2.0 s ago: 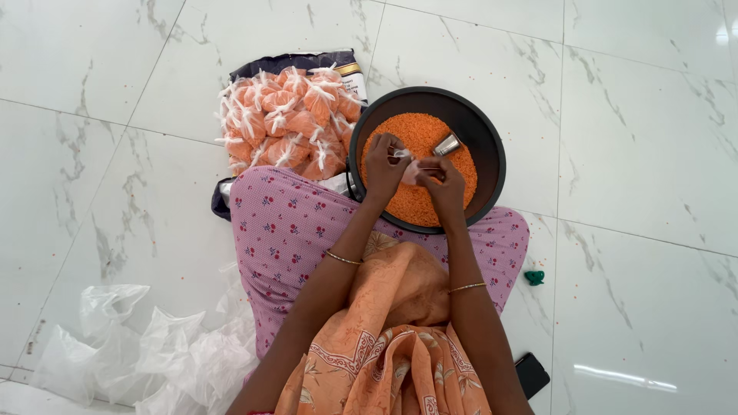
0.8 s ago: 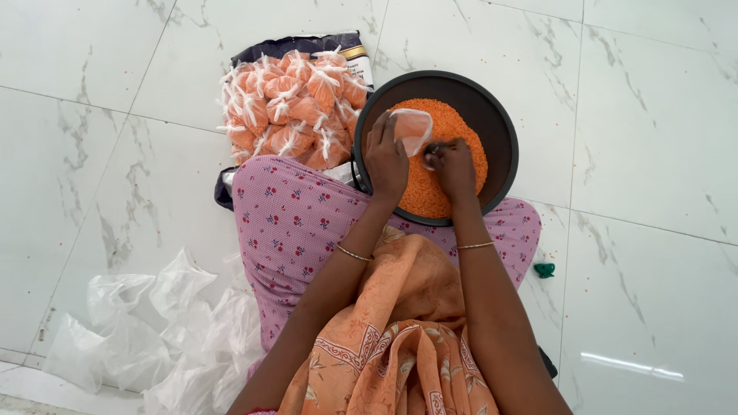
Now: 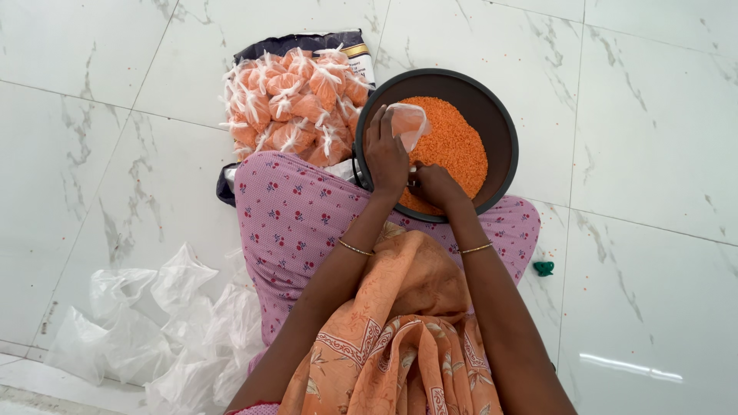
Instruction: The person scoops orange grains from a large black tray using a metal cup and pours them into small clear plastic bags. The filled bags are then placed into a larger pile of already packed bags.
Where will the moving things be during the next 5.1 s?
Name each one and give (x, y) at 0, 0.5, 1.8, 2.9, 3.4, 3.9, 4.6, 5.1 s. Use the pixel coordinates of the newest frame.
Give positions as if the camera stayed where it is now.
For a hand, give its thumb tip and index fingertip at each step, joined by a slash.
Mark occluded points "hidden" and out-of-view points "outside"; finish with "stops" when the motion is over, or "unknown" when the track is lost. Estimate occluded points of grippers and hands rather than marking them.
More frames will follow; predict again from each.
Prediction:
small metal cup: (414, 178) (416, 184) (458, 131) hidden hidden hidden hidden hidden
small clear plastic bag: (408, 123) (412, 125) (415, 146) (430, 143) (436, 145) (443, 148) (445, 146) (431, 148)
left hand: (399, 136)/(391, 109) (396, 134)/(394, 109) (417, 155)/(426, 128) (424, 154)/(418, 122) (418, 143)/(422, 125) (415, 143)/(420, 130) (435, 153)/(427, 130) (409, 151)/(413, 129)
right hand: (412, 188)/(410, 183) (419, 170)/(422, 173) (443, 141)/(477, 113) (460, 150)/(465, 132) (453, 145)/(456, 145) (470, 143)/(471, 140) (471, 150)/(472, 146) (421, 155)/(437, 148)

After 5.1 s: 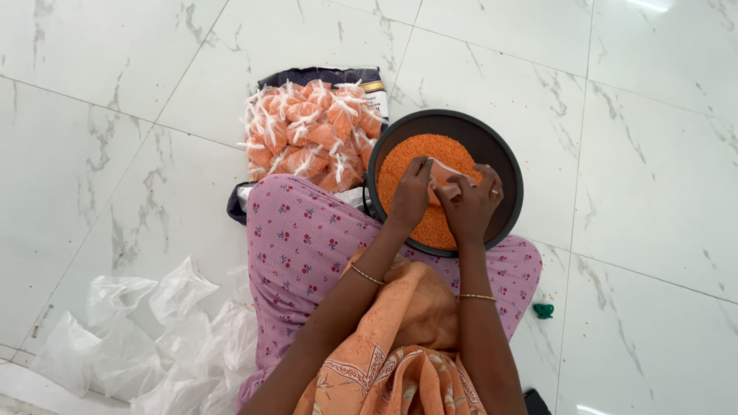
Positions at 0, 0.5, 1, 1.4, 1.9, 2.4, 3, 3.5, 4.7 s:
small clear plastic bag: (446, 181) (441, 183) (433, 189) (438, 190) (443, 194) (425, 213) (431, 206) (429, 201) (434, 196)
left hand: (424, 182)/(430, 161) (414, 176)/(420, 165) (426, 176)/(421, 167) (421, 170)/(418, 169) (432, 174)/(437, 176) (430, 169)/(428, 180) (439, 187)/(436, 186) (430, 172)/(435, 175) (436, 184)/(432, 184)
right hand: (436, 186)/(452, 182) (467, 183)/(470, 183) (454, 185)/(455, 185) (469, 184)/(480, 175) (470, 180)/(475, 188) (436, 194)/(442, 196) (444, 186)/(443, 185) (450, 184)/(449, 183) (442, 184)/(446, 180)

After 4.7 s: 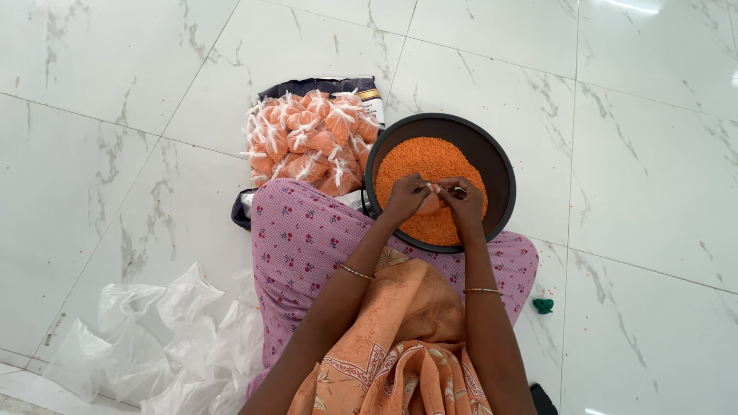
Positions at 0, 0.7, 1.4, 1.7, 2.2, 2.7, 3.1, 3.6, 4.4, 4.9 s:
small metal cup: (467, 192) (467, 192) (467, 192) (467, 192) (467, 192) (463, 191) (460, 190) (456, 189) (452, 185) (447, 186)
small clear plastic bag: (429, 201) (421, 207) (431, 199) (430, 207) (426, 212) (436, 198) (439, 193) (434, 183) (269, 140) hidden
small clear plastic bag: (188, 297) (188, 297) (188, 297) (188, 297) (188, 297) (188, 297) (188, 297) (188, 297) (188, 297) (203, 298)
left hand: (431, 189)/(427, 189) (429, 186)/(432, 186) (430, 197)/(425, 198) (423, 193)/(418, 198) (423, 190)/(421, 194) (425, 188)/(425, 189) (427, 185)/(422, 183) (429, 178)/(421, 177) (282, 165)/(270, 155) (216, 304)/(196, 300)
right hand: (436, 188)/(439, 184) (443, 185)/(444, 189) (440, 185)/(432, 188) (433, 187)/(435, 196) (431, 193)/(433, 197) (446, 183)/(450, 188) (455, 179)/(457, 185) (471, 176)/(466, 187) (451, 174)/(446, 190) (442, 178)/(440, 192)

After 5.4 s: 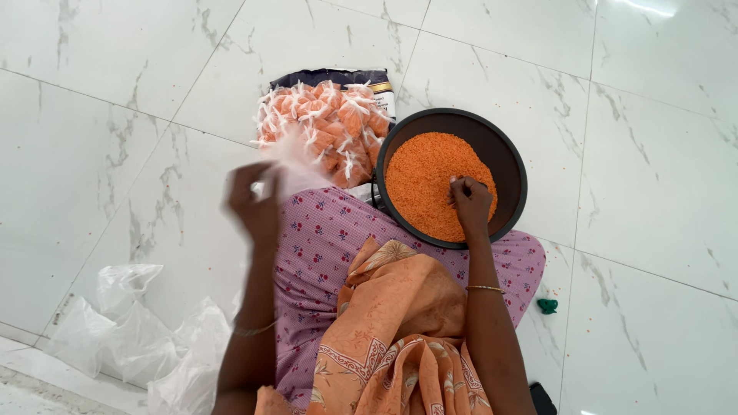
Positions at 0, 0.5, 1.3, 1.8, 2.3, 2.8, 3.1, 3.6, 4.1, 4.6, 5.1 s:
small metal cup: (457, 186) (453, 190) (447, 197) (470, 187) (438, 208) (429, 210) (428, 209) (465, 174) (464, 170) (457, 170) (474, 175)
small clear plastic bag: (293, 165) (456, 166) (464, 175) (440, 163) (438, 163) (430, 157) (431, 157) (433, 158) (441, 184) stops
left hand: (277, 175)/(269, 169) (437, 178)/(442, 159) (438, 179)/(442, 176) (417, 176)/(422, 151) (418, 176)/(422, 149) (415, 174)/(419, 143) (414, 174)/(417, 143) (419, 177)/(423, 146) (434, 189)/(443, 170) (439, 182)/(443, 166) (434, 188)/(435, 161)
right hand: (452, 177)/(450, 191) (465, 178)/(466, 173) (449, 181)/(444, 188) (476, 176)/(495, 176) (432, 215)/(436, 202) (421, 225)/(424, 197) (422, 224)/(422, 196) (450, 183)/(473, 168) (452, 183)/(475, 157) (443, 180)/(439, 159) (472, 180)/(490, 158)

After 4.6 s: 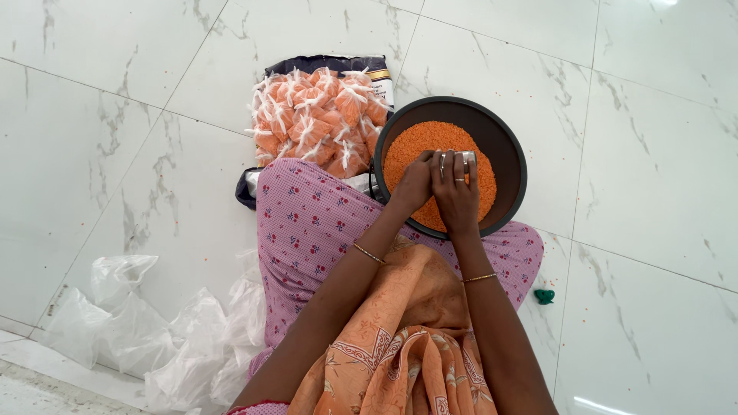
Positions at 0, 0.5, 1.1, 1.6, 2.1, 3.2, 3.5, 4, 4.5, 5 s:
small metal cup: (458, 164) (475, 168) (458, 172) stops
small clear plastic bag: (443, 177) (444, 174) (442, 175) (439, 167) (450, 175) (449, 177) (437, 176) (444, 196) (442, 199) (434, 197)
left hand: (439, 175)/(444, 159) (434, 181)/(436, 153) (435, 169)/(437, 149) (419, 155)/(422, 145) (443, 176)/(443, 156) (438, 162)/(442, 163) (429, 158)/(436, 152) (444, 175)/(449, 175) (447, 174)/(451, 182) (447, 178)/(439, 174)
right hand: (443, 173)/(440, 152) (473, 174)/(492, 151) (462, 176)/(468, 161) (455, 174)/(464, 173) (469, 171)/(475, 175) (480, 168)/(487, 164) (456, 175)/(453, 179) (479, 177)/(470, 179) (457, 186)/(453, 185) (447, 179)/(446, 181)

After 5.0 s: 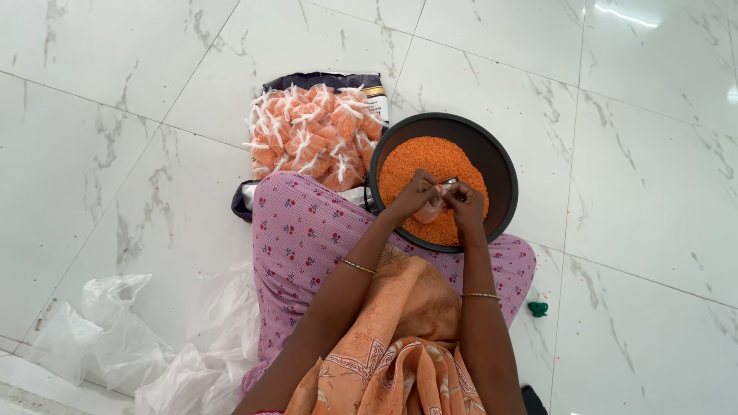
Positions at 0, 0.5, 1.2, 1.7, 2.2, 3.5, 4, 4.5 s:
small clear plastic bag: (429, 207) (429, 207) (430, 206) (431, 203) (437, 201) (437, 210) (443, 207) (446, 203)
right hand: (442, 190)/(441, 192) (447, 192)/(448, 193) (441, 187)/(440, 186) (440, 191)/(443, 190) (450, 186)/(446, 186) (440, 190)/(437, 196) (457, 191)/(456, 196) (467, 190)/(468, 195)

